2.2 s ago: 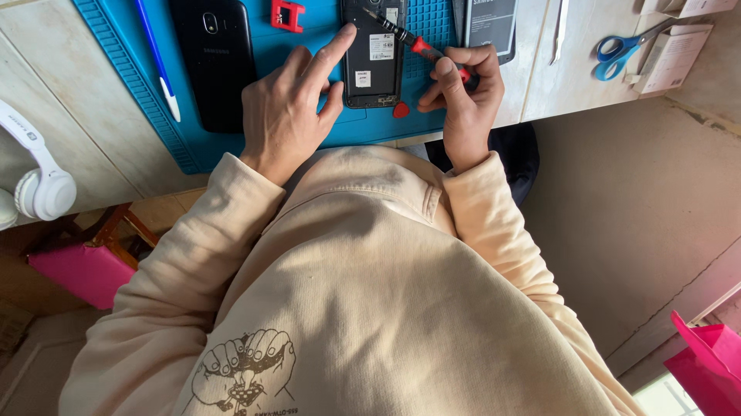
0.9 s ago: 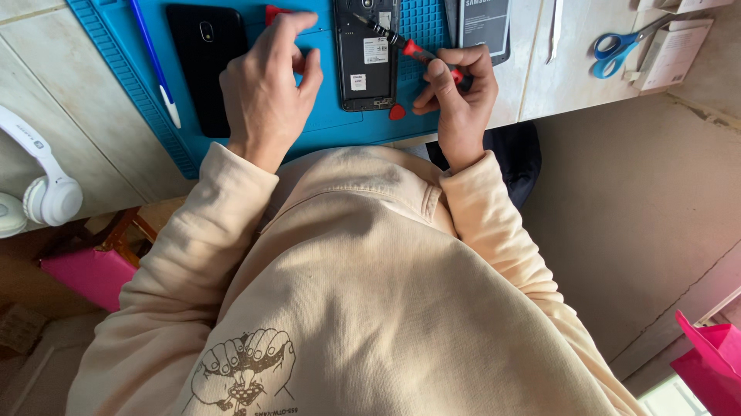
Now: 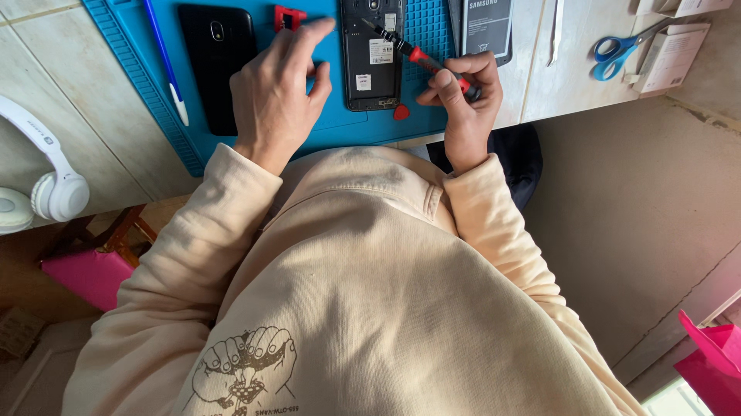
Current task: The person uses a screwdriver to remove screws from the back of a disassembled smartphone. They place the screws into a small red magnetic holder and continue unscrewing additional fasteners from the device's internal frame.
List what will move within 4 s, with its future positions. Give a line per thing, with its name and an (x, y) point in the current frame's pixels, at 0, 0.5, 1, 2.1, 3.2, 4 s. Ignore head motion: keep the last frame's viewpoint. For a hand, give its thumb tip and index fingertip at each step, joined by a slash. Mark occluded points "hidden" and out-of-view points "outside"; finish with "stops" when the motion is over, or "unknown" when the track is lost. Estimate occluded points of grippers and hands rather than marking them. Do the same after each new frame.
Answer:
red and black precision screwdriver: (421, 59) (420, 62) (423, 64) (423, 65) (381, 59) (418, 74)
left hand: (319, 58)/(328, 25) (320, 71)/(323, 60) (316, 68)/(337, 31) (317, 73)/(327, 34) (317, 87)/(309, 43) (339, 73)/(334, 51)
right hand: (442, 74)/(450, 72) (437, 77)/(449, 75) (439, 78)/(452, 75) (439, 79)/(450, 76) (396, 75)/(408, 68) (439, 84)/(443, 86)

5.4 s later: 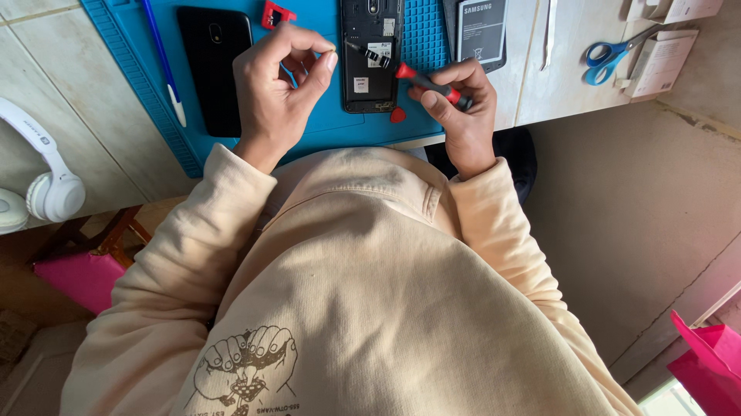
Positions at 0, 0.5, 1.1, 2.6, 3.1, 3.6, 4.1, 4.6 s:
red and black precision screwdriver: (411, 76) (430, 80) (423, 81) (420, 88) (422, 89) (431, 77) (418, 37) (407, 43)
left hand: (332, 53)/(328, 57) (346, 73)/(336, 75) (344, 75)/(338, 74) (343, 75)/(339, 79) (345, 73)/(339, 78) (337, 74)/(331, 62) (341, 73)/(339, 60) (343, 71)/(339, 64)
right hand: (424, 94)/(438, 84) (467, 90)/(463, 72) (453, 96)/(455, 74) (439, 96)/(450, 79) (437, 96)/(452, 86) (450, 85)/(466, 75) (428, 62)/(443, 36) (421, 61)/(455, 36)

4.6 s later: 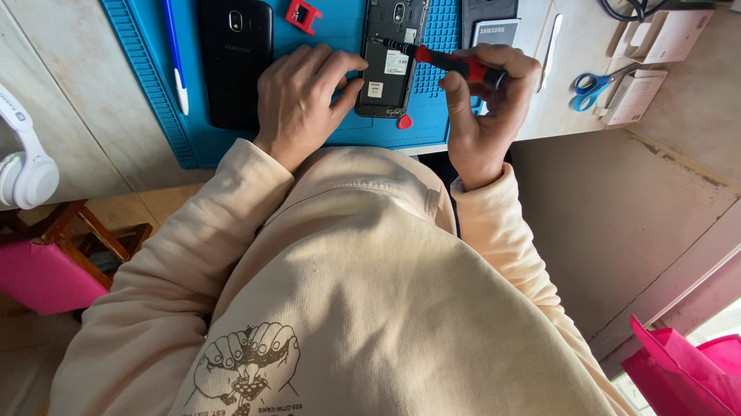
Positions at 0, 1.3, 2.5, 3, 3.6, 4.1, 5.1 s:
red and black precision screwdriver: (437, 58) (445, 52) (444, 57) (434, 57) (428, 44) (423, 47) (413, 59)
left hand: (359, 75)/(358, 67) (360, 72)/(359, 65) (360, 74)/(359, 64) (362, 75)/(357, 59) (362, 74)/(356, 62) (362, 74)/(356, 60) (362, 73)/(357, 40)
right hand: (449, 77)/(483, 57) (453, 94)/(475, 82) (459, 96)/(476, 76) (447, 64)/(473, 46) (437, 53)/(463, 32) (428, 58)/(455, 37) (416, 78)/(440, 58)

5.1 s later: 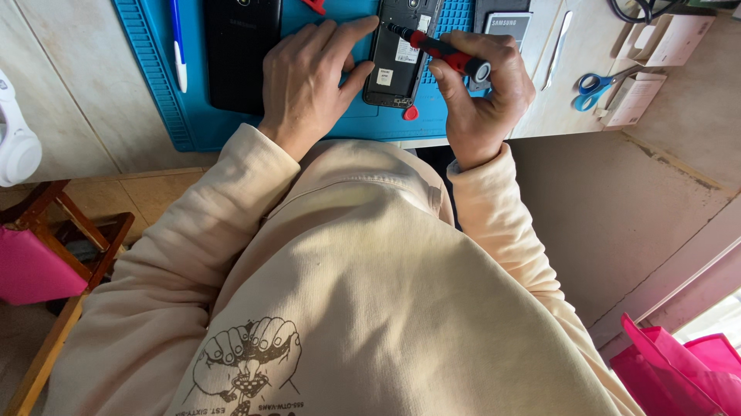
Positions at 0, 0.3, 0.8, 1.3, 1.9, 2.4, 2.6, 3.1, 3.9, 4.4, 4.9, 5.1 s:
red and black precision screwdriver: (431, 45) (430, 40) (431, 31) (433, 27) (431, 23) (426, 29) (425, 36) (427, 48) (414, 65) (417, 62) (421, 53) (421, 56)
left hand: (372, 60)/(370, 23) (370, 59)/(372, 18) (369, 57)/(372, 18) (370, 58)/(372, 17) (368, 58)/(370, 17) (368, 60)/(370, 19) (367, 60)/(369, 17) (358, 70)/(356, 49) (415, 77)/(418, 55) (417, 92)/(423, 59) (395, 79)/(401, 50) (392, 70)/(384, 62)
right hand: (433, 65)/(458, 45) (425, 52)/(456, 37) (436, 36)/(446, 22) (443, 38)/(444, 10) (425, 24)/(456, 11) (421, 44)/(459, 21) (444, 53)/(457, 32) (424, 65)/(452, 75) (415, 96)/(422, 111) (412, 91)/(425, 112) (416, 90)/(421, 108) (419, 84)/(440, 119)

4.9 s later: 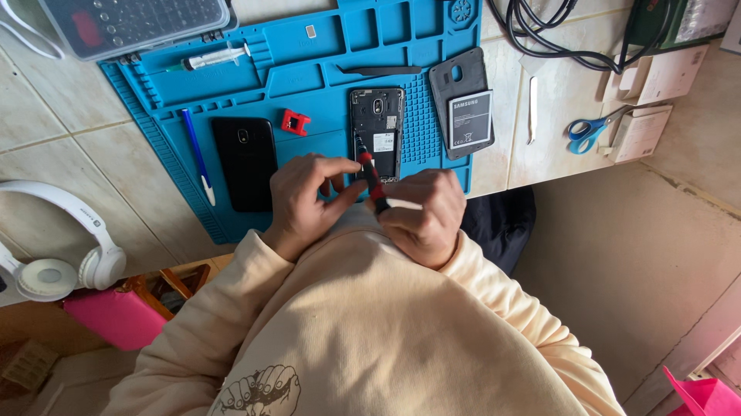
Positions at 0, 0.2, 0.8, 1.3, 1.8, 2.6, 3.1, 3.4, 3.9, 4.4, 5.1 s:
left hand: (364, 181)/(360, 164) (362, 173)/(352, 170) (355, 168)/(351, 171) stops
right hand: (369, 202)/(377, 214) (378, 189)/(405, 211) (371, 188)/(394, 193) (366, 197)/(384, 208) (366, 192)/(382, 205) (380, 179)/(400, 198) (369, 185)/(392, 204) (367, 182)/(386, 203) (373, 183)/(400, 204) (369, 185)/(404, 209) (364, 177)/(390, 204)

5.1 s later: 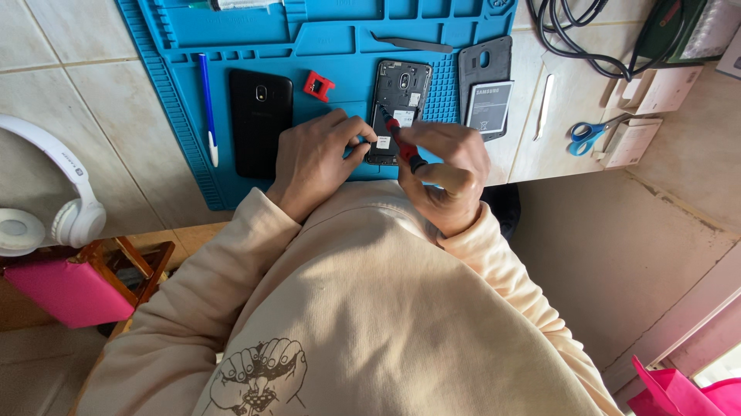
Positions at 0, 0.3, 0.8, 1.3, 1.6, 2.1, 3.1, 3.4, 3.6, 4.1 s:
red and black precision screwdriver: (399, 138) (398, 139) (400, 139) (400, 139) (397, 138) (397, 135) (460, 142) (446, 143) (440, 136) (435, 115)
small red magnetic holder: (318, 86) (318, 86) (318, 86) (318, 86) (318, 86) (318, 86) (320, 83) (324, 89) (340, 104) (348, 113)
left hand: (366, 146)/(368, 139) (366, 145)/(367, 140) (367, 143)/(368, 140) (366, 145)/(368, 138) (367, 144)/(369, 139) (366, 145)/(367, 138) (317, 96)/(306, 87) (319, 102)/(313, 84) (324, 116)/(322, 104) (340, 129)/(346, 107)
right hand: (391, 148)/(415, 178) (393, 154)/(416, 177) (392, 152)/(418, 176) (386, 154)/(422, 173) (383, 153)/(416, 178) (396, 147)/(416, 173) (483, 151)/(520, 160) (469, 146)/(506, 148) (472, 137)/(477, 127) (476, 133)/(476, 134)

